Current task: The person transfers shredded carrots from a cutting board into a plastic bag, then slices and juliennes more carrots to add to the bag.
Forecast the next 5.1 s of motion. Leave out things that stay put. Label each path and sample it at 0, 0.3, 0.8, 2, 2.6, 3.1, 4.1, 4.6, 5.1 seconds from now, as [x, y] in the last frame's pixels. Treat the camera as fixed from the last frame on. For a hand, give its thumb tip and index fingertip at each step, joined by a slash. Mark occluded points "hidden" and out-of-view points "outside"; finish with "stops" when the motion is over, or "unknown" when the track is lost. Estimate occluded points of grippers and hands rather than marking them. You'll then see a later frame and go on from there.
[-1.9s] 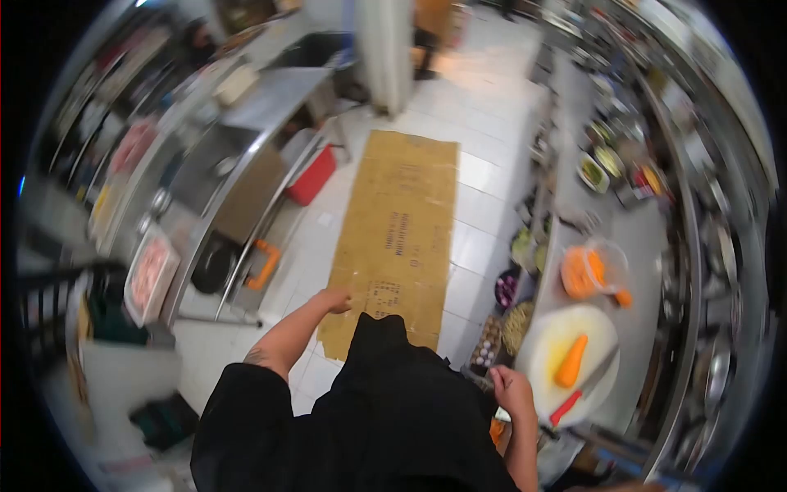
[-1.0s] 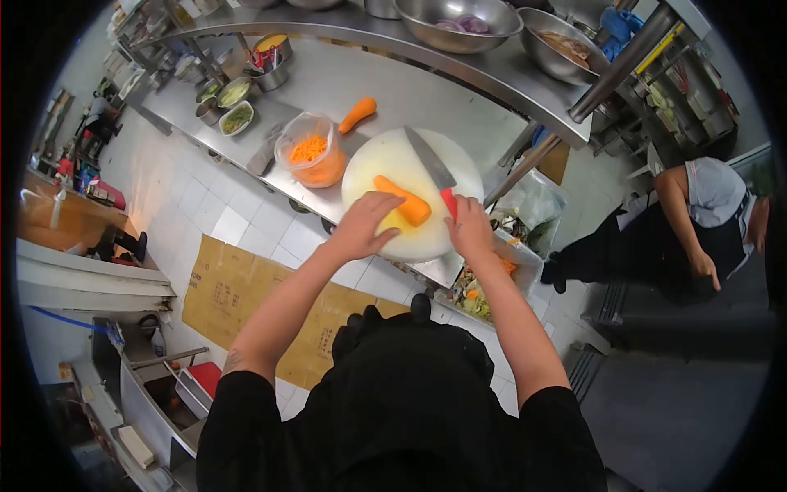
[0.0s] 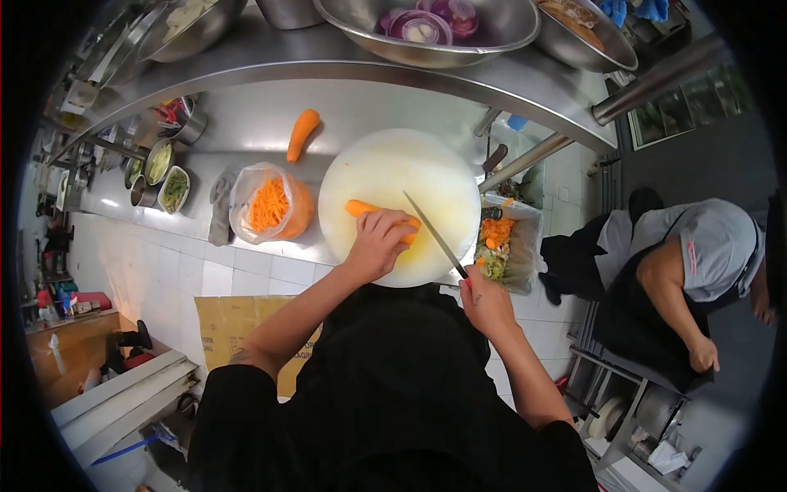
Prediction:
red-handled kitchen knife: [440, 241] [445, 239] [442, 238] [454, 250] [447, 246] [446, 246] [411, 218] [433, 245] [441, 248]
left hand: [403, 248]/[412, 228] [418, 256]/[423, 237] [417, 257]/[419, 239] [411, 253]/[421, 242] [412, 252]/[419, 241] stops
right hand: [465, 285]/[469, 276] [472, 284]/[473, 270] [468, 279]/[476, 275] [485, 298]/[493, 293] [480, 300]/[489, 294] [479, 302]/[492, 297] [439, 266]/[447, 262] [461, 302]/[471, 297] [472, 308]/[483, 306]

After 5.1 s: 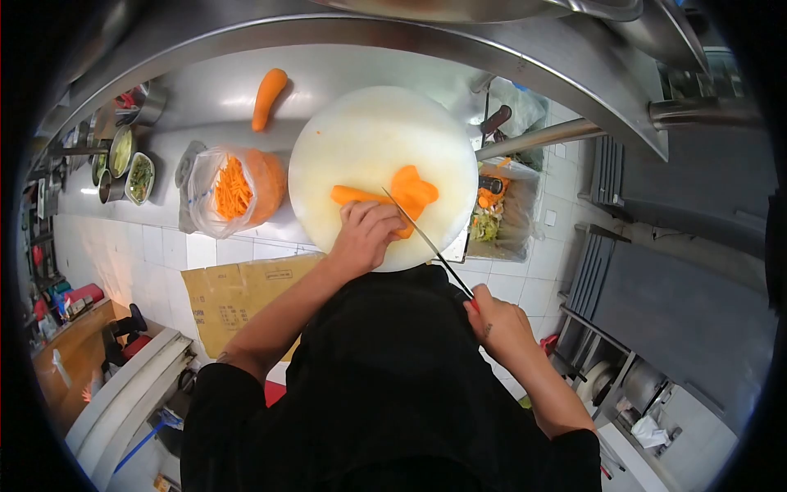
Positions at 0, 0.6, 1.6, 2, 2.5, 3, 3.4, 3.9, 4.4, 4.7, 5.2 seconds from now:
red-handled kitchen knife: [434, 250] [401, 208] [422, 243] [397, 208] [425, 249] [398, 210] [424, 250] [400, 217] [408, 232] [398, 214] [408, 234]
right hand: [467, 305]/[479, 302] [433, 259]/[444, 256] [456, 300]/[468, 293] [423, 255]/[433, 249] [459, 308]/[471, 304] [427, 257]/[439, 252] [458, 308]/[468, 303] [432, 268]/[445, 264] [439, 283]/[450, 279] [428, 268]/[440, 263] [439, 288]/[451, 283]

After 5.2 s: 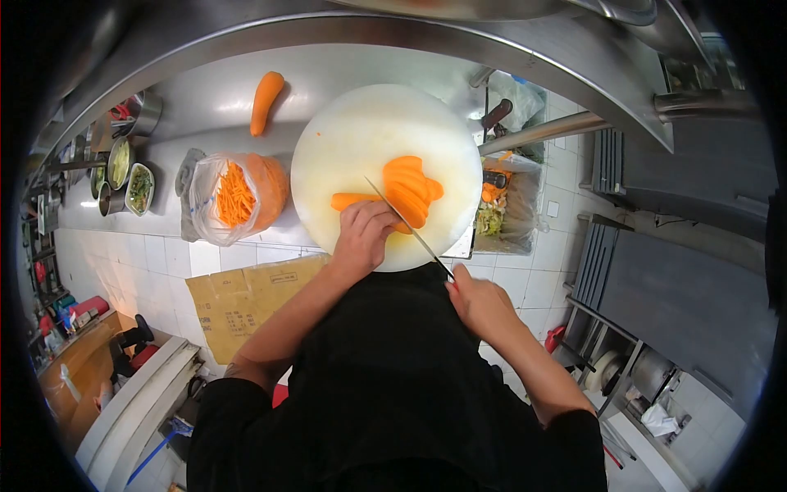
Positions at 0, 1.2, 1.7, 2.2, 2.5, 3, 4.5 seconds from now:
red-handled kitchen knife: [414, 232] [404, 218] [410, 232] [409, 228] [418, 243] [404, 225] [406, 225]
left hand: [389, 228]/[393, 220] [380, 225]/[388, 219] [377, 225]/[390, 217] [369, 228]/[386, 217] [369, 227]/[386, 215] [371, 225]/[382, 218] [365, 223]/[374, 210]
right hand: [449, 285]/[460, 280] [436, 269]/[448, 263] [442, 282]/[453, 278] [446, 285]/[459, 279] [451, 296]/[464, 292] [439, 278]/[452, 273] [432, 261]/[444, 263]

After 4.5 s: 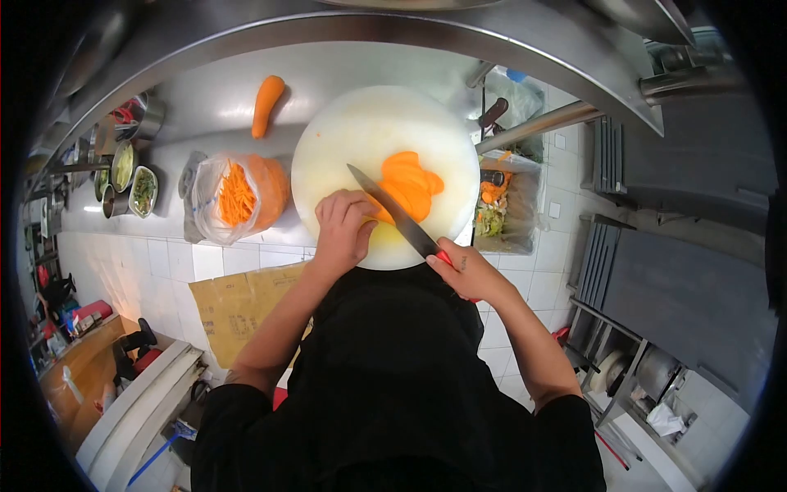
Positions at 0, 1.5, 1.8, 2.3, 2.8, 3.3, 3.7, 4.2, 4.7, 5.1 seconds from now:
red-handled kitchen knife: [405, 223] [477, 196] [476, 194] stops
peeled carrot: [360, 205] [350, 112] stops
stack of long carrot slices: hidden [338, 177] [317, 154] stops
stack of long carrot slices: hidden hidden hidden hidden hidden [408, 204] [405, 206] [340, 208] [312, 205] [314, 204]
left hand: [364, 221]/[372, 207] [333, 181]/[334, 166] [312, 161]/[310, 135] [317, 176]/[340, 150] [390, 217]/[406, 191] [401, 219]/[414, 192] [400, 217]/[407, 192] [337, 208]/[337, 190] [326, 221]/[338, 196] [317, 219]/[335, 196]
right hand: [430, 258]/[443, 260] [482, 244]/[492, 246] [481, 242]/[491, 247] [484, 240]/[496, 242] [482, 241]/[494, 242] [483, 240]/[493, 238] [483, 239]/[495, 240] [481, 238]/[493, 240] [480, 240]/[490, 238] [482, 235]/[488, 226]

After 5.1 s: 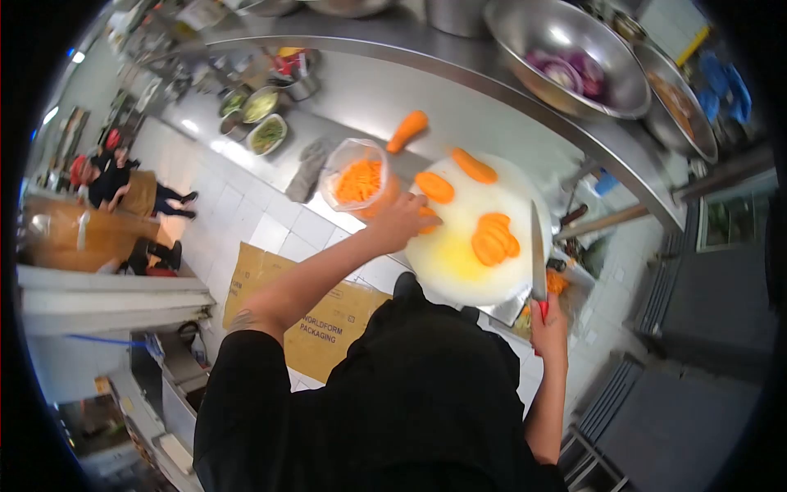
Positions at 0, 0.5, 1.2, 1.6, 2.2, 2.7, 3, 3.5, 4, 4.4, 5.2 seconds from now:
red-handled kitchen knife: [539, 264] [533, 238] [538, 249] [533, 283] stops
stack of long carrot slices: hidden hidden hidden hidden [487, 249] [491, 227] [491, 229] [428, 210] [429, 216] [419, 192] [428, 201]
left hand: [414, 232]/[437, 222] [410, 237]/[438, 225] [414, 231]/[439, 221] [488, 257]/[502, 222] [480, 259]/[489, 239] [487, 233]/[492, 213] [485, 234]/[490, 214] [428, 212]/[429, 198] [428, 215]/[427, 200] [419, 187]/[416, 177] [498, 250]/[502, 217]
right hand: [534, 302]/[540, 298] [534, 277]/[539, 270] [530, 295]/[536, 295] [524, 326]/[529, 323] [531, 324]/[538, 325] stops

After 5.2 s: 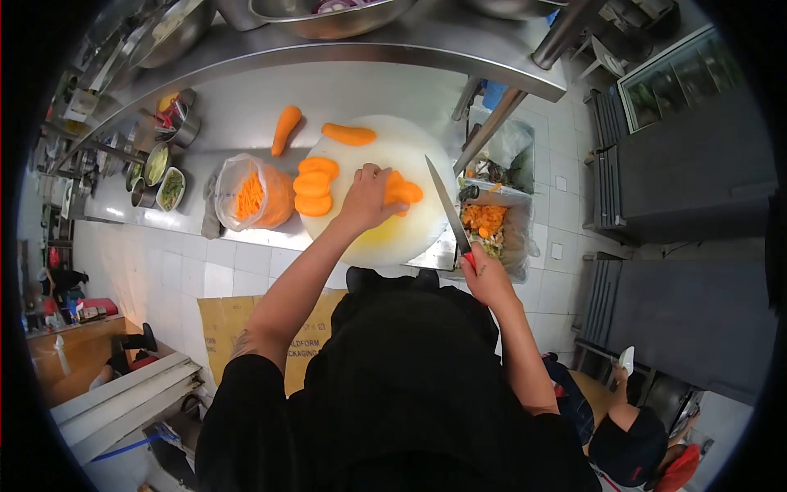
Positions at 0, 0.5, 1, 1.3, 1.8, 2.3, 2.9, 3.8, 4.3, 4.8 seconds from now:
stack of short oval carrot slices: [395, 197] [397, 202] [395, 204] [374, 224] [374, 236] [370, 237] [332, 233] stops
small round carrot slices: [411, 192] [411, 192] [411, 192] [411, 192] [411, 192] [411, 192] [411, 192] [390, 224] stops
left hand: [398, 202]/[389, 169] [401, 208]/[396, 190] [400, 207]/[391, 197] [378, 238]/[374, 221] [369, 252]/[383, 221] [380, 252]/[384, 226] [377, 233]/[385, 209] [387, 231]/[393, 214] [378, 220]/[388, 211] [383, 224]/[392, 216]

